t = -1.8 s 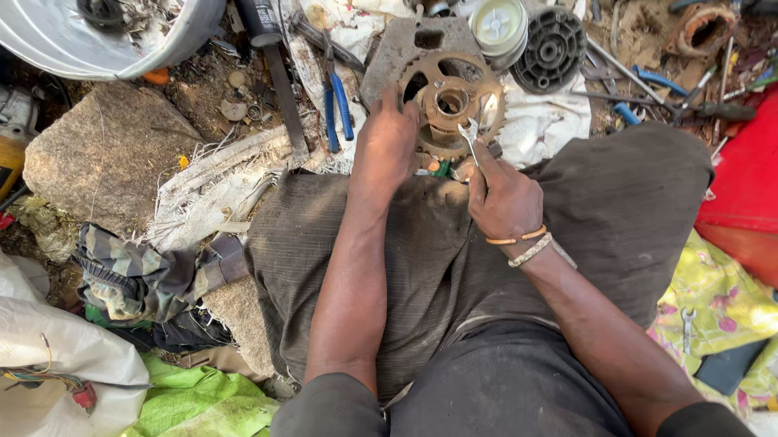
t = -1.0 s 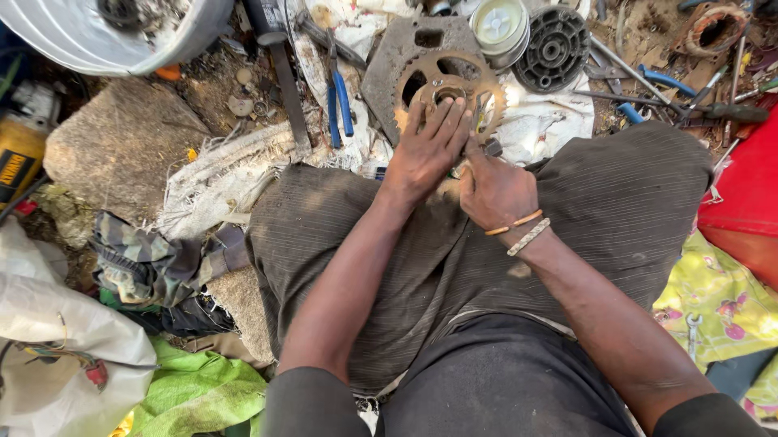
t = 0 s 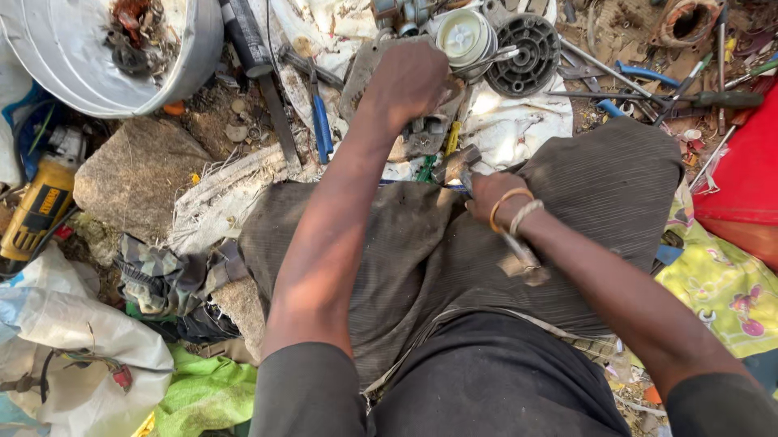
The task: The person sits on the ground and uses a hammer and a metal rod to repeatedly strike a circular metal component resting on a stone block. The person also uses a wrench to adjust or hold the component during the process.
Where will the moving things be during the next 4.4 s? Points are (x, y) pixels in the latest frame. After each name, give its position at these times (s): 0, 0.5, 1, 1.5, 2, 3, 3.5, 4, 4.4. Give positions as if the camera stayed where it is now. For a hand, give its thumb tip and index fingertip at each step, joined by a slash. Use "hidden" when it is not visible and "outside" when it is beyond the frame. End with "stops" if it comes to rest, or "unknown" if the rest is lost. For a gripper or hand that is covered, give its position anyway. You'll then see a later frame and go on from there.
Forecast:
rusty toothed sprocket: (419, 95) (425, 104) (404, 105) (413, 103) (412, 94) (401, 105) (403, 116) stops
metal-handled hammer: (490, 209) (520, 193) (562, 128) (647, 75) (651, 77) (648, 65) (554, 113) (536, 96) (557, 108)
right hand: (471, 205)/(485, 190) (504, 201)/(524, 162) (541, 127)/(585, 61) (605, 92)/(671, 25) (606, 104)/(662, 42) (596, 74)/(656, 19) (539, 112)/(576, 65) (538, 92)/(580, 37) (535, 93)/(566, 49)

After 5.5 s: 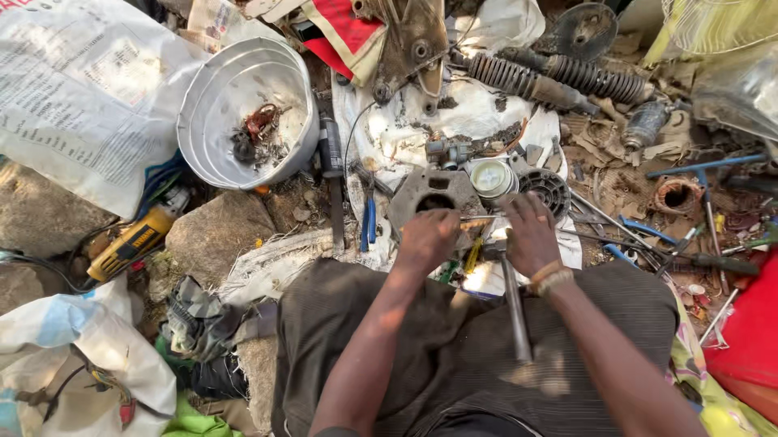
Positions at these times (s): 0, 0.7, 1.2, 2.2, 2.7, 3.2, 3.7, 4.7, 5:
rusty toothed sprocket: (440, 228) (455, 233) (456, 233) (455, 235) (449, 233) (447, 233) (447, 234) (460, 231) (461, 222)
silver open-ended wrench: (479, 217) (508, 230) (502, 221) (517, 233) (496, 237) (498, 237) (498, 239) (507, 217) (507, 212)
left hand: (454, 231)/(453, 223) (457, 250)/(450, 218) (460, 251)/(456, 228) (462, 255)/(455, 225) (467, 257)/(457, 229) (465, 255)/(453, 225) (457, 256)/(460, 224) (477, 222)/(473, 222) (480, 221)/(472, 218)
right hand: (514, 235)/(509, 207) (521, 234)/(509, 223) (514, 226)/(516, 226) (528, 235)/(531, 232) (515, 255)/(499, 235) (524, 245)/(500, 228) (518, 242)/(495, 230) (501, 278)/(528, 261) (509, 267)/(530, 255)

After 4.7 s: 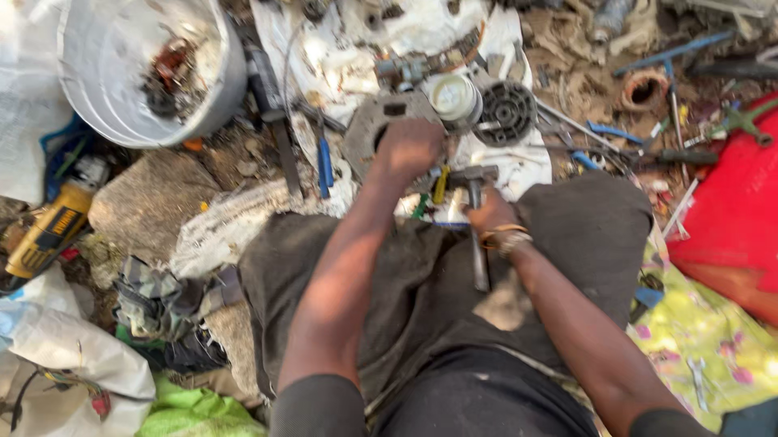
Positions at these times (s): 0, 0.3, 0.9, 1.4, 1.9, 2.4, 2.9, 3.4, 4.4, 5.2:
rusty toothed sprocket: (419, 152) (419, 141) (412, 128) (418, 143) (407, 136) (412, 134) (407, 159) (407, 161) (399, 142) (394, 141)
silver open-ended wrench: (468, 130) (468, 124) (471, 121) (473, 118) (470, 112) (467, 105) (466, 150) (507, 118) (433, 176) (432, 171)
metal-handled hammer: (478, 223) (490, 210) (526, 147) (544, 135) (572, 133) (510, 208) (465, 219) stops
left hand: (437, 138)/(433, 139) (439, 137)/(430, 135) (447, 125)/(430, 126) (442, 127)/(430, 127) (431, 128)/(420, 129) (433, 128)/(422, 129) (419, 164)/(423, 141) (396, 184)/(405, 152) (430, 195)/(402, 138) (419, 181)/(402, 141)
right hand: (466, 196)/(493, 174) (474, 184)/(495, 168) (504, 143)/(523, 90) (525, 138)/(545, 89) (541, 135)/(567, 91) (493, 178)/(494, 177) (485, 155)/(462, 140) (515, 125)/(516, 135) (432, 182)/(438, 168) (433, 172)/(433, 161)

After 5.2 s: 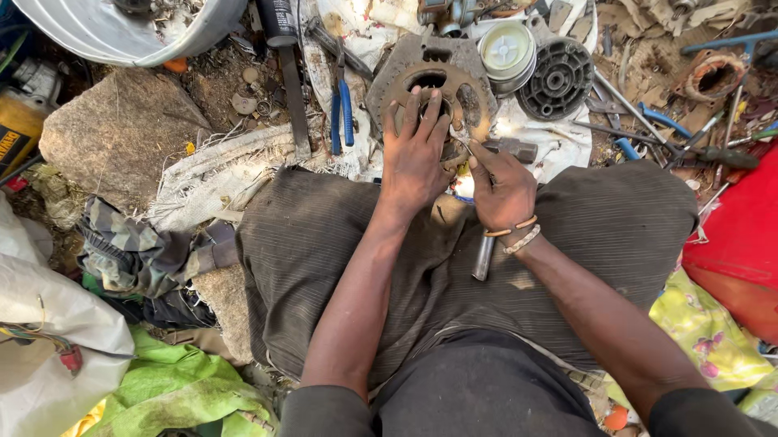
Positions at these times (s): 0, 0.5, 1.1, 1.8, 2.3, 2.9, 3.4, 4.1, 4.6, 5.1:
rusty toothed sprocket: (436, 117) (436, 113) (445, 123) (457, 115) (453, 112) (457, 95) (457, 133) (461, 125) (455, 122) (456, 121)
silver open-ended wrench: (477, 158) (483, 97) (502, 102) hidden hidden (545, 109) (544, 121) (543, 148) (504, 166) (484, 156)
left hand: (458, 166)/(446, 118) (451, 176)/(445, 122) (461, 169)/(455, 119) (469, 142)/(455, 100) (462, 140)/(463, 110) (470, 160)/(459, 98) (449, 128)/(432, 105) (440, 122)/(410, 97) (434, 113)/(395, 94) (422, 110)/(399, 96)
right hand: (478, 158)/(480, 145) (484, 50)/(513, 69) (515, 35)/(534, 43) (410, 118)/(420, 99) (445, 178)/(445, 168) (540, 129)/(545, 129) (538, 154)/(534, 141) (536, 148)/(549, 130) (498, 174)/(505, 156) (486, 174)/(491, 156)

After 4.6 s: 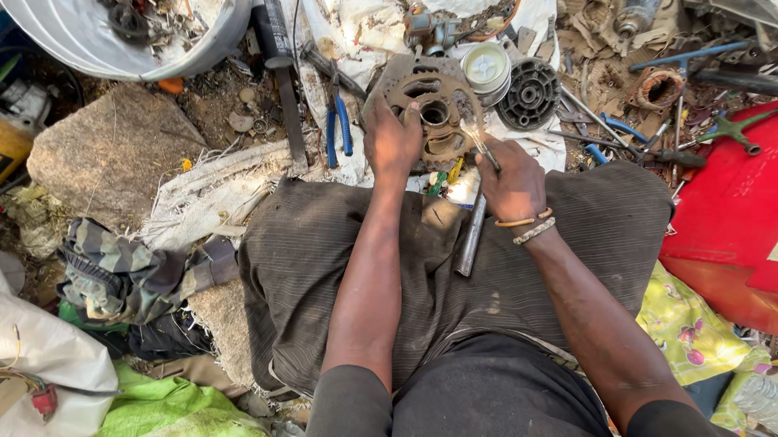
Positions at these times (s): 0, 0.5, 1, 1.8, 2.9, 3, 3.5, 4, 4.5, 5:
silver open-ended wrench: (484, 148) (464, 141) (486, 134) (467, 88) (510, 141) (496, 136) (485, 157) (467, 162) (469, 160) (494, 116)
left hand: (413, 105)/(375, 90) (402, 103)/(380, 92) (403, 113)/(386, 85) (395, 109)/(381, 85) (396, 99)/(387, 82) (395, 101)/(387, 84) stops
right hand: (479, 156)/(483, 139) (468, 158)/(470, 141) (479, 148)/(476, 136) outside/(473, 9) (601, 87)/(588, 123) (568, 102)/(557, 123) (493, 166)/(499, 160) (474, 172)/(470, 173) (477, 168)/(480, 163) (503, 64)/(519, 87)

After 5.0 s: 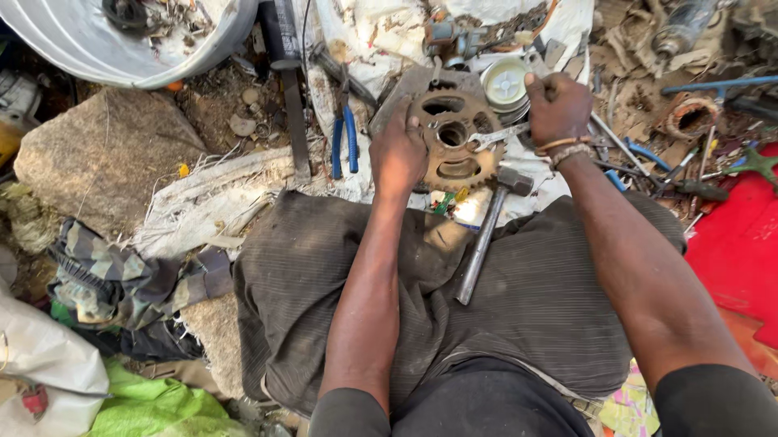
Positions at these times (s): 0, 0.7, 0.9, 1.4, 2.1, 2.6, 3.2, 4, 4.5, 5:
rusty toothed sprocket: (452, 136) (448, 130) (451, 135) (448, 135) (451, 132) (446, 127) (448, 123) (456, 108) (442, 127) (449, 130)
silver open-ended wrench: (511, 131) (471, 147) (505, 145) (475, 182) (470, 178) (475, 177) (500, 124) hidden hidden (496, 176)
left hand: (413, 117)/(405, 96) (409, 117)/(398, 97) (413, 118)/(400, 95) (409, 112)/(401, 94) (410, 112)/(401, 94) (408, 107)/(399, 89) (411, 100)/(408, 78) (411, 90)/(413, 67) (411, 97)/(408, 78) (411, 109)/(401, 92)
right hand: (526, 78)/(540, 103) (461, 135)/(464, 125) (479, 142)/(481, 125) (478, 210)/(457, 198) (445, 220)/(454, 210) (472, 208)/(473, 188) (530, 108)/(539, 92) (408, 130)/(412, 96) (515, 164)/(519, 160) (509, 207)/(500, 210)

